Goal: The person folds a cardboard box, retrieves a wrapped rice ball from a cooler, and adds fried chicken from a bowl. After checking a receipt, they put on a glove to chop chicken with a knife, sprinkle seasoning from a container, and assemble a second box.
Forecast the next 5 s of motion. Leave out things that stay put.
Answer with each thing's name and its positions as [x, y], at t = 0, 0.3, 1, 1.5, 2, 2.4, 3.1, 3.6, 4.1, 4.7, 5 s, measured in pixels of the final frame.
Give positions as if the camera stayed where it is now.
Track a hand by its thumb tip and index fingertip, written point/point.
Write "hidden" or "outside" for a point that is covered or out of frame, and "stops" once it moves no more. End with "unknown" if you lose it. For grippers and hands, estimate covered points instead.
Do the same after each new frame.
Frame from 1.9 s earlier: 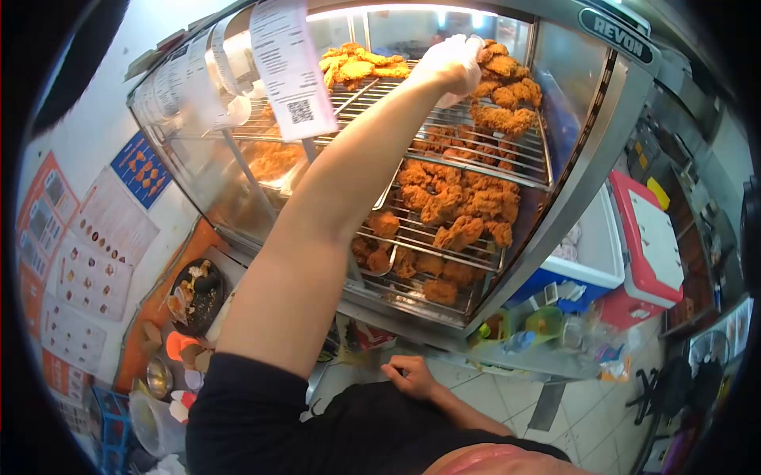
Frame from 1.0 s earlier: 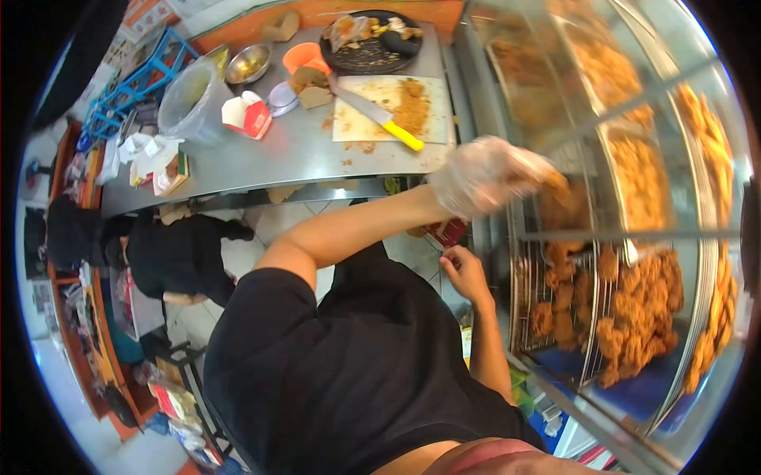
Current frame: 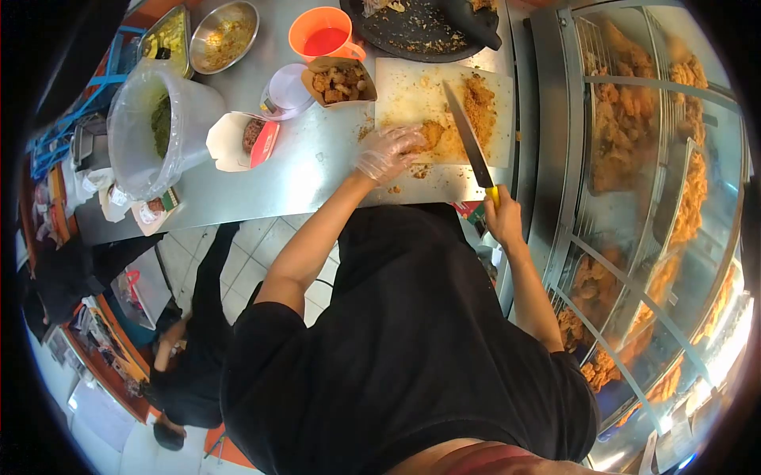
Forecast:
yellow-handled knife: [472, 145] [448, 136] [415, 117] [414, 124] [393, 118] [447, 131] [462, 153] [450, 142] [424, 134] [417, 125] [414, 121]
left hand: [415, 154]/[419, 136] [400, 145]/[394, 136] [402, 150]/[399, 141] [400, 147]/[400, 139] [399, 143]/[398, 135] [419, 135]/[395, 120] [426, 153]/[429, 117] [411, 136]/[401, 108] [398, 125]/[394, 115] stops
right hand: [485, 195]/[489, 189] [463, 170]/[470, 168] [435, 145]/[441, 141] [429, 152]/[435, 147] [416, 158]/[423, 152] [460, 164]/[464, 158] [470, 187]/[476, 186] [466, 179]/[473, 180] [450, 171]/[458, 170] [438, 161]/[446, 160] [437, 156]/[444, 155]

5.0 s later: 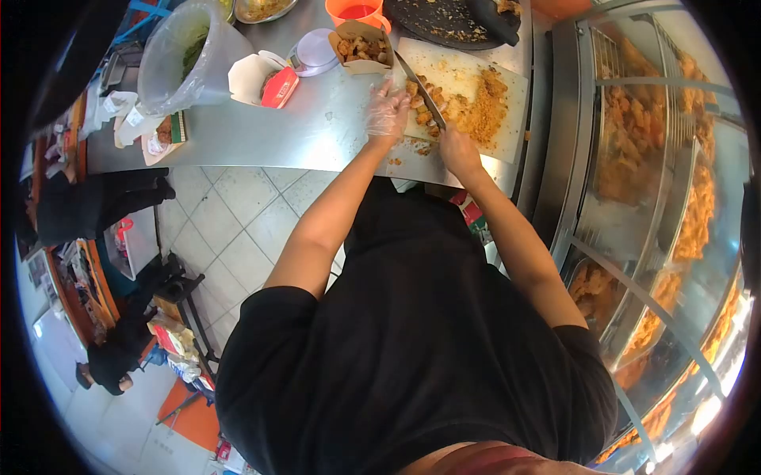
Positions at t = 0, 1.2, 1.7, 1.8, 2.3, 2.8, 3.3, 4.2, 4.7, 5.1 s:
fried chicken piece: [426, 103] [456, 108] [443, 104] [445, 105] [295, 56] [314, 85] hidden hidden [353, 115] [353, 115]
yellow-handled knife: [426, 97] [484, 120] [489, 127] stops
brown paper food box: hidden hidden outside outside outside [360, 91] [361, 127] [354, 115] stops
yellow-green container of red seasoning: hidden hidden hidden hidden hidden hidden [488, 380] [492, 370] [456, 342] [447, 274]
lime green scoop: hidden hidden hidden hidden hidden hidden [493, 378] [491, 371] [450, 365] [428, 316]
left hand: [407, 99]/[406, 90] [461, 123]/[460, 91] [454, 109]/[461, 102] [451, 112]/[461, 102] [317, 72]/[325, 52] [322, 104]/[333, 85] [355, 132]/[358, 116] [470, 233]/[467, 222] [448, 301]/[447, 287] [460, 273]/[468, 292]
right hand: [443, 133]/[450, 134] [492, 165]/[502, 157] outside outside outside [339, 161]/[344, 158] [332, 174]/[336, 170] [486, 373]/[498, 394] [450, 358]/[468, 380] [418, 336]/[453, 332]

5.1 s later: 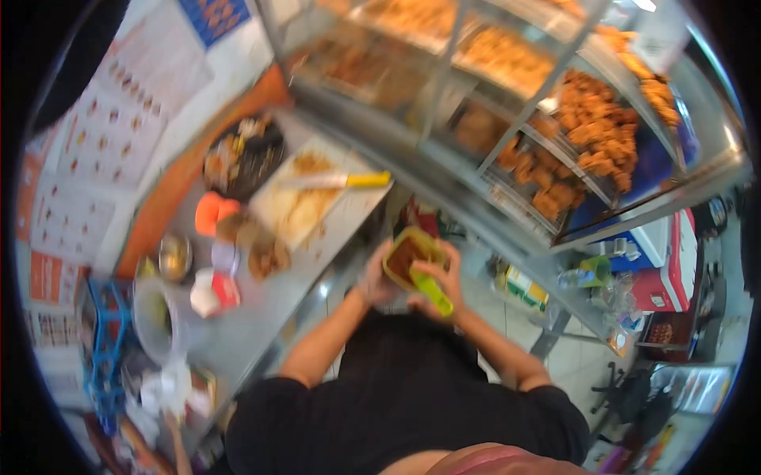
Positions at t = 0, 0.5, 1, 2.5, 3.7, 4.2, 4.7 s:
yellow-green container of red seasoning: [414, 259] [350, 273] [288, 332] [476, 317] [570, 252] stops
lime green scoop: [432, 290] [352, 278] [280, 337] [493, 347] [572, 253] stops
left hand: [389, 241]/[417, 243] [306, 279]/[329, 265] [256, 351]/[266, 334] [435, 296]/[438, 297] [446, 283]/[444, 279] [569, 351]/[564, 344] [639, 382]/[635, 380]
right hand: [410, 297]/[420, 265] [349, 285]/[336, 279] [275, 344]/[269, 339] [471, 337]/[506, 314] [494, 419]/[492, 422] [563, 408]/[562, 406] [571, 438]/[567, 439]

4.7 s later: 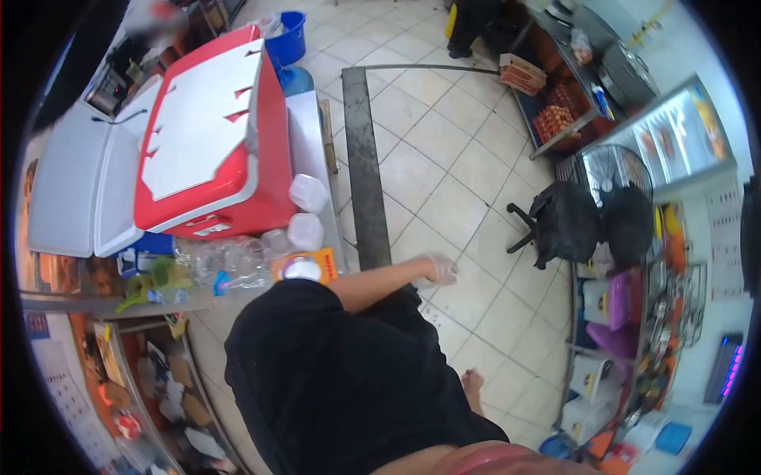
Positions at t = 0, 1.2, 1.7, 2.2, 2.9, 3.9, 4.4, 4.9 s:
green container of green seasoning: hidden hidden [137, 68] [137, 68] [135, 84] outside outside outside
lime green scoop: hidden hidden hidden [140, 40] [131, 71] outside outside outside
left hand: [456, 278]/[456, 271] [354, 66]/[354, 72] [275, 39]/[273, 46] [176, 47]/[168, 54] [136, 82]/[131, 87] outside outside outside
right hand: [470, 368]/[465, 371] [421, 23]/[421, 25] [368, 24]/[368, 29] outside [239, 15]/[242, 17] outside outside outside

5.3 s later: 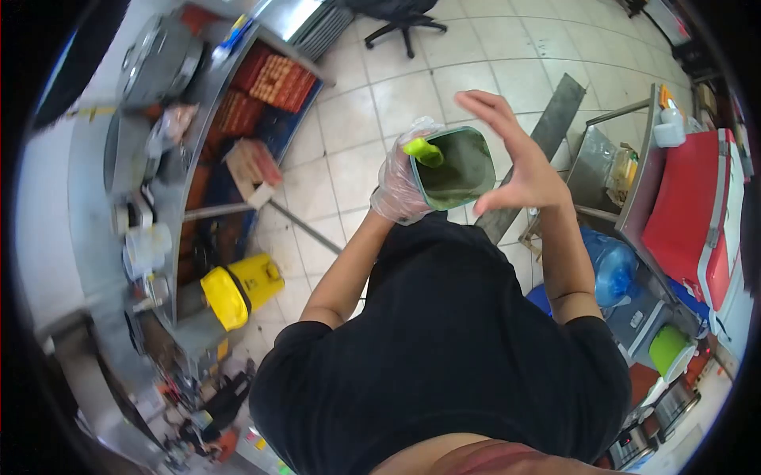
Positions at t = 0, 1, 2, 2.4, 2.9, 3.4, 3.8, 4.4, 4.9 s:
green container of green seasoning: [452, 167] outside hidden hidden hidden hidden hidden hidden hidden
left hand: [455, 195]/[436, 139] outside unknown

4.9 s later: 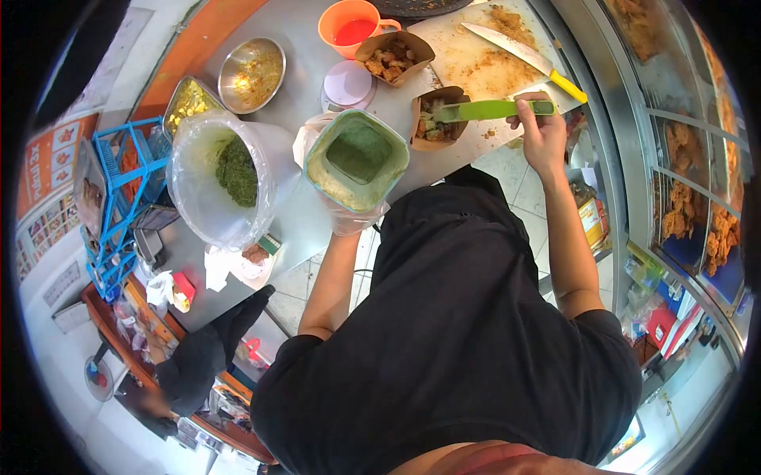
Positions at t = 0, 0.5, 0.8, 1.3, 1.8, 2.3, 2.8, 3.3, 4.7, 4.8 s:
fried chicken piece: [435, 120] [435, 120] [435, 120] [435, 120] [435, 120] [435, 120] [434, 122] [293, 241] hidden hidden
brown paper food box: [439, 118] [439, 118] [439, 118] [439, 118] [439, 118] [439, 118] [437, 114] [296, 243] hidden hidden
green container of green seasoning: [356, 160] [408, 145] [579, 183] [665, 306] [658, 304] [651, 307] stops
lime green scoop: [493, 110] [528, 121] [624, 207] [634, 289] [630, 304] hidden hidden hidden [702, 367] [702, 367]
left hand: [378, 184]/[347, 157] [414, 169]/[389, 141] [555, 191]/[561, 142] [627, 283]/[645, 250] [596, 249]/[588, 240] [523, 208]/[514, 202] [280, 237]/[294, 230] [245, 264]/[248, 250] [731, 268]/[734, 266] unknown
right hand: [520, 101]/[515, 101] [584, 137]/[576, 129] [622, 211]/[627, 193] [624, 289]/[650, 280] [633, 290]/[633, 311] [582, 248]/[580, 247] [458, 117]/[456, 107] [304, 235]/[297, 222] unknown

